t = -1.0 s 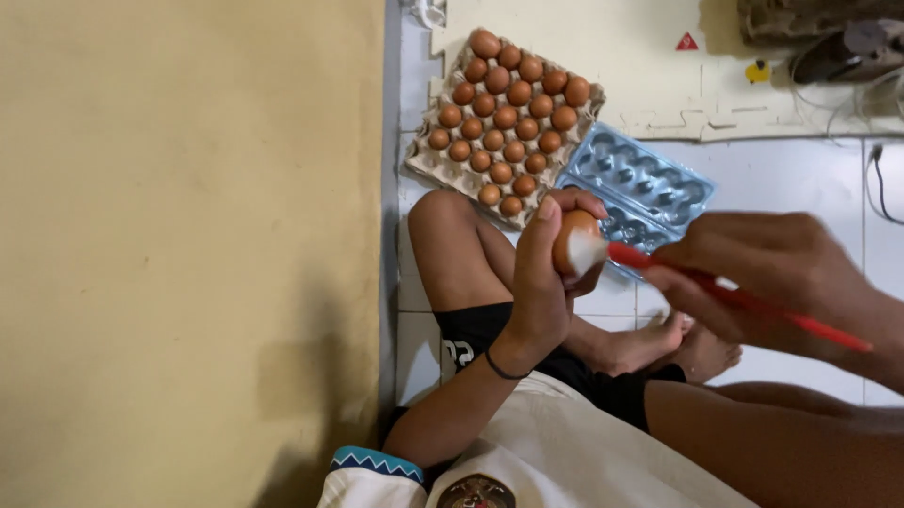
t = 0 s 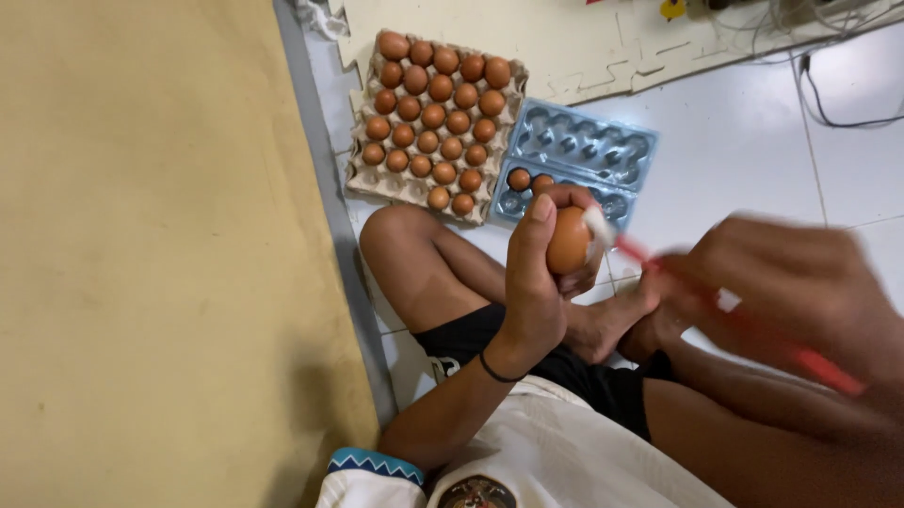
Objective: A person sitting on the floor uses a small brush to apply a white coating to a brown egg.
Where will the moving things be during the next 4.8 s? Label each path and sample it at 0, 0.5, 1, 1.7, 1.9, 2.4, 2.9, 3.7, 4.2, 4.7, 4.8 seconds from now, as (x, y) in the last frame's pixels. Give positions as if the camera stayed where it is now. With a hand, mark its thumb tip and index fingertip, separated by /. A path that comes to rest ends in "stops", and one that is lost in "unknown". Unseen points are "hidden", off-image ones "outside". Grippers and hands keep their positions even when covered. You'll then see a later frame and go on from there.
brown egg: (568, 240) (587, 226) (585, 228) (584, 221) (588, 219) (596, 226) (598, 230) (586, 234) (593, 245) stops
red brush with white bristles: (723, 305) (721, 322) (718, 326) (757, 308) (762, 297) (758, 294) (759, 302) (707, 421) (739, 446) (775, 473) (783, 479)
left hand: (540, 207)/(589, 213) (558, 192)/(603, 201) (553, 187)/(596, 194) (557, 184)/(607, 192) (558, 182)/(606, 191) (563, 187)/(612, 200) (569, 199)/(617, 203) (560, 195)/(609, 213) (566, 203)/(616, 224) stops
right hand: (659, 303)/(673, 291) (669, 291)/(691, 294) (659, 307)/(661, 281) (684, 306)/(692, 276) (685, 300)/(686, 264) (678, 304)/(667, 279) (678, 301)/(694, 302) (687, 423)/(658, 396) unknown

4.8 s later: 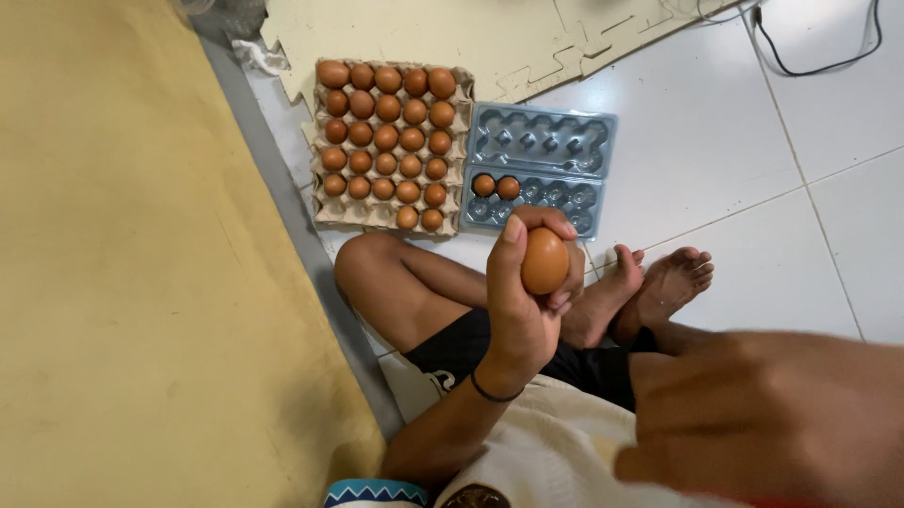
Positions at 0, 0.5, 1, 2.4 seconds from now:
red brush with white bristles: (749, 501) (717, 352) (715, 303) (719, 330)
right hand: outside/(645, 487) (628, 354)/(605, 329) (628, 327)/(599, 314) (648, 332)/(618, 318)

